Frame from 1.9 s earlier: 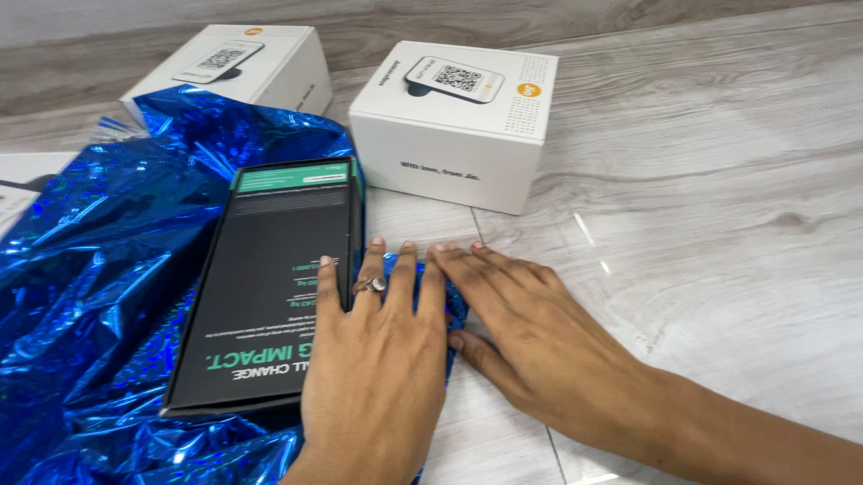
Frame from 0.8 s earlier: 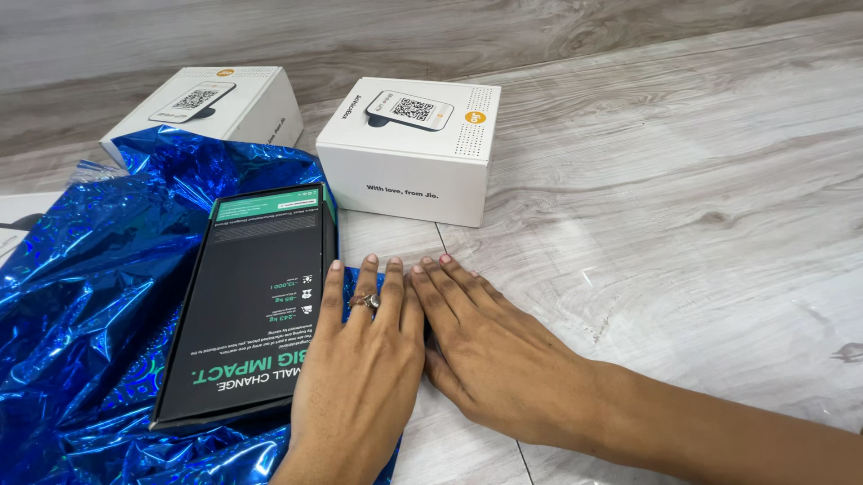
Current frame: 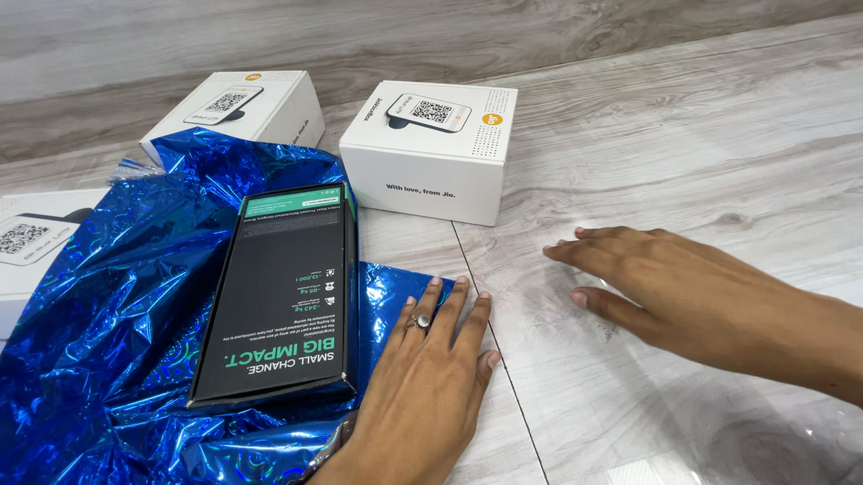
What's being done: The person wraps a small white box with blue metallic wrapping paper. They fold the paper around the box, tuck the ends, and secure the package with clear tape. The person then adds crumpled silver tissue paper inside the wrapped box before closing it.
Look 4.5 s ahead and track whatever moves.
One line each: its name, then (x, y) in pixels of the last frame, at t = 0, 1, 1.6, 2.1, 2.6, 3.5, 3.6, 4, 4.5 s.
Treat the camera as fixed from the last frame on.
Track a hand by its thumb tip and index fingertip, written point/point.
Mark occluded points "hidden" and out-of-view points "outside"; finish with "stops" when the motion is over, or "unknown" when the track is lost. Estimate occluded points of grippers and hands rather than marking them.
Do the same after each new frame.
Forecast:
black and green Cashify box: (280, 296) (280, 296) (286, 283) (181, 303) outside outside outside stops
blue and silver holographic wrapping sheet: (162, 303) (255, 447) (255, 447) (389, 409) (245, 410) (345, 431) (392, 421) (550, 305) (544, 314)
left hand: (492, 357)/(480, 299) (204, 313)/(214, 293) (271, 306)/(256, 280) (80, 303)/(116, 230) outside outside (75, 448)/(45, 394) (474, 365)/(421, 297) (392, 376)/(382, 323)
right hand: (575, 300)/(554, 249) (380, 284)/(391, 226) (312, 257)/(319, 206) (368, 292)/(385, 215) (339, 292)/(290, 270) (384, 228)/(351, 218) (431, 193)/(406, 194) (563, 177)/(536, 173) (532, 178)/(506, 164)

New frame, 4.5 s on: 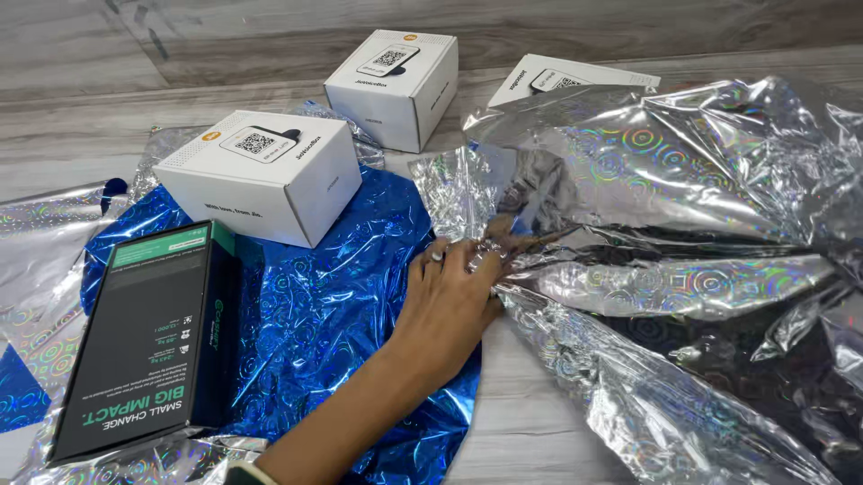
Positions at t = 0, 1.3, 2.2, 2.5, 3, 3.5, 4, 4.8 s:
white JioVoiceBox box: (566, 78) (561, 126) (543, 110) (497, 224) (506, 215) (520, 200) (509, 196) (470, 166)
blue and silver holographic wrapping sheet: (661, 276) (543, 325) (527, 304) (536, 352) (529, 346) (524, 333) (534, 321) (543, 331)
left hand: (499, 305)/(498, 259) (528, 310)/(517, 246) (391, 151)/(411, 126) (395, 146)/(430, 134) (451, 191)/(464, 128) (449, 179)/(482, 145) (446, 174)/(474, 139) (579, 297)/(576, 249)
right hand: (676, 150)/(649, 135) (574, 162)/(615, 79) (612, 220)/(542, 72) (588, 268)/(496, 174) (635, 227)/(666, 165) (697, 234)/(724, 224) (701, 159)/(699, 101) (552, 141)/(530, 84)

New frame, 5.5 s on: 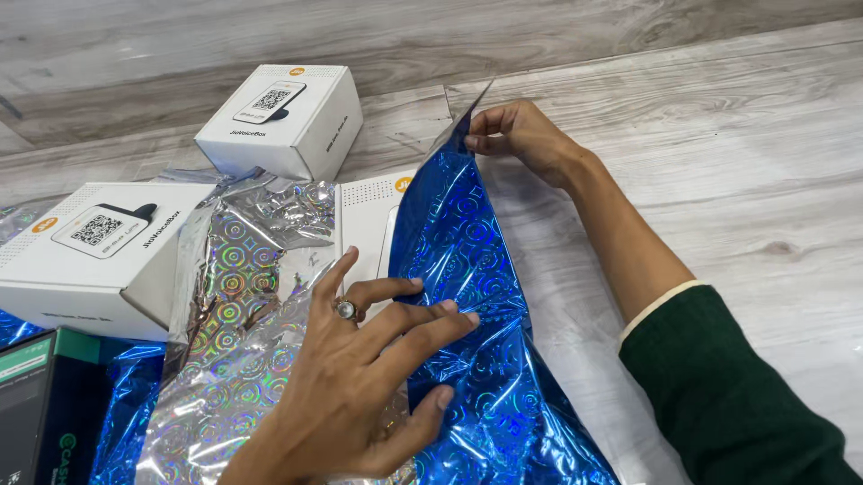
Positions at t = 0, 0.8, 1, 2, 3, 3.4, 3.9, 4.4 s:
blue and silver holographic wrapping sheet: (458, 357) (434, 396) (409, 399) (325, 381) (399, 405) (402, 420) (399, 398) (415, 369)
left hand: (442, 395)/(465, 323) (432, 360)/(419, 327) (398, 317)/(388, 301) outside/(523, 424) outside (414, 287)/(408, 242) (425, 295)/(415, 261) (420, 289)/(409, 264)
right hand: (468, 144)/(463, 143) (452, 246)/(442, 221) (403, 302)/(391, 218) (411, 327)/(385, 235) (403, 324)/(385, 231) (407, 361)/(417, 192) (439, 300)/(444, 147) (809, 315)/(798, 304)

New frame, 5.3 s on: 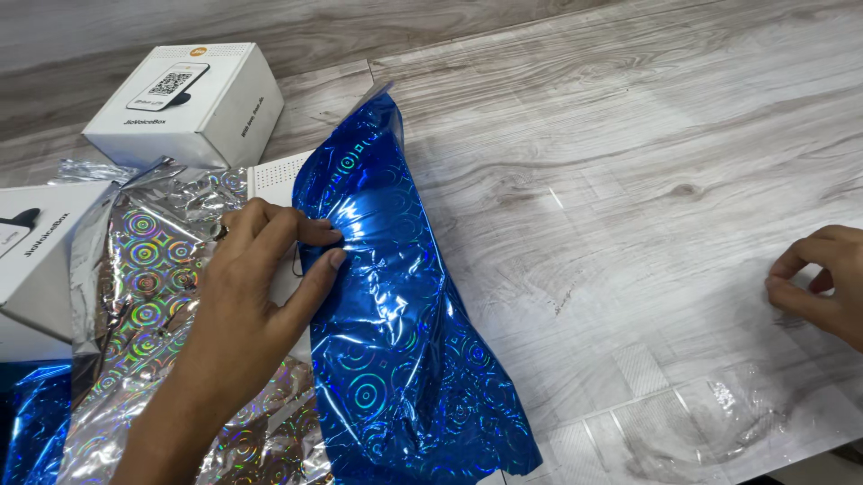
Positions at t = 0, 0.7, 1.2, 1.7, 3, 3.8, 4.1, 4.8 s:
white JioVoiceBox box: (276, 186) (276, 186) (266, 186) (287, 191) (318, 228) (326, 242) (322, 243) (324, 258)
blue and silver holographic wrapping sheet: (344, 344) (335, 352) (316, 390) (325, 392) (320, 406) (329, 401) (331, 400) (329, 408)
piece of clear tape: (774, 299) (803, 257) (472, 170) (303, 187) (280, 260) (289, 234) (282, 237) hidden
left hand: (335, 260)/(322, 241) (332, 258)/(320, 234) (328, 271)/(308, 248) (326, 275)/(255, 204) (343, 283)/(286, 203) (334, 285)/(254, 209) (331, 276)/(223, 210) (298, 329)/(217, 196)
right hand: (771, 289)/(785, 282) (793, 249)/(800, 244) (470, 147)/(475, 162) (301, 175)/(324, 165) (287, 275)/(295, 249) (361, 243)/(284, 235) (382, 257)/(269, 246) (374, 228)/(257, 230)

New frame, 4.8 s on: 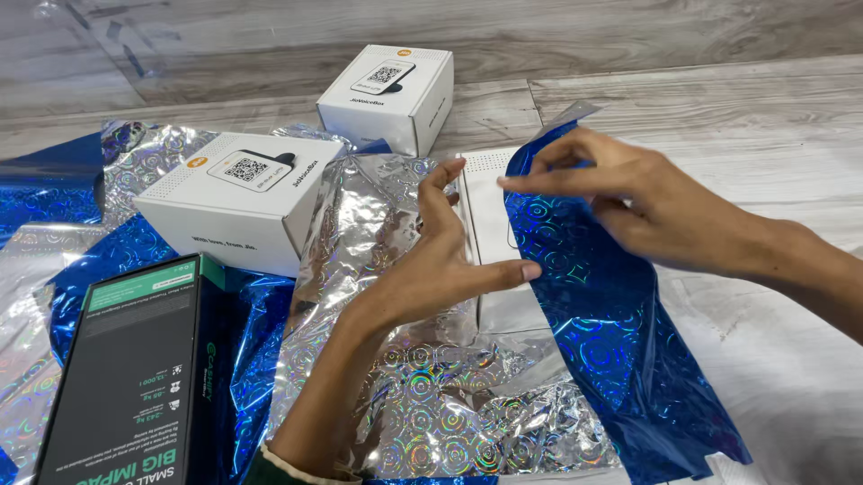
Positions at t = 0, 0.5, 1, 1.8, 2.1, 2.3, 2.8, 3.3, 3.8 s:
white JioVoiceBox box: (502, 236) (496, 245) (503, 249) (491, 287) (496, 241) hidden hidden hidden hidden
blue and silver holographic wrapping sheet: (526, 350) (505, 356) (503, 357) (488, 391) (480, 346) (503, 363) (447, 312) (463, 311) (457, 302)
left hand: (529, 276)/(444, 167) (404, 255)/(340, 212) (321, 328)/(252, 324) (386, 186)/(369, 187) (507, 157)/(480, 151) (549, 241)/(546, 216) (554, 324)/(565, 219) (589, 311)/(600, 237) (593, 310)/(643, 223)
right hand: (593, 211)/(510, 193) (513, 333)/(485, 215) (520, 234)/(488, 170) (518, 299)/(526, 201) (585, 182)/(586, 124) (583, 179)/(593, 156) (577, 122)/(577, 112) (501, 183)/(503, 158) (499, 144)/(494, 173)

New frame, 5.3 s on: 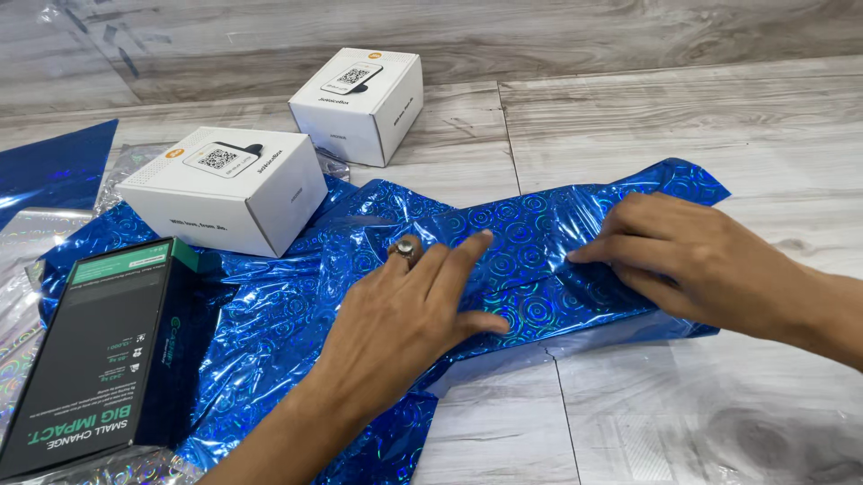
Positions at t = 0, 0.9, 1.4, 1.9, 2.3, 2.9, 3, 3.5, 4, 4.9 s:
blue and silver holographic wrapping sheet: (519, 276) (510, 272) (503, 265) (511, 257) (494, 261) (496, 267) (494, 268) (501, 287) (492, 269) (502, 246)
left hand: (504, 329)/(479, 230) (515, 347)/(513, 289) (583, 348)/(590, 306) (558, 346)/(536, 280) (536, 333)/(529, 293) (517, 379)/(444, 277) (448, 364)/(365, 267) (522, 237)/(507, 177) (417, 198)/(392, 122) (599, 365)/(607, 239)
right hand: (614, 273)/(580, 257) (641, 306)/(592, 286) (610, 359)/(614, 301) (587, 362)/(559, 253) (563, 363)/(556, 275) (546, 357)/(523, 267) (550, 357)/(525, 270) (550, 355)/(525, 271) (550, 352)/(523, 268) (662, 249)/(633, 182)

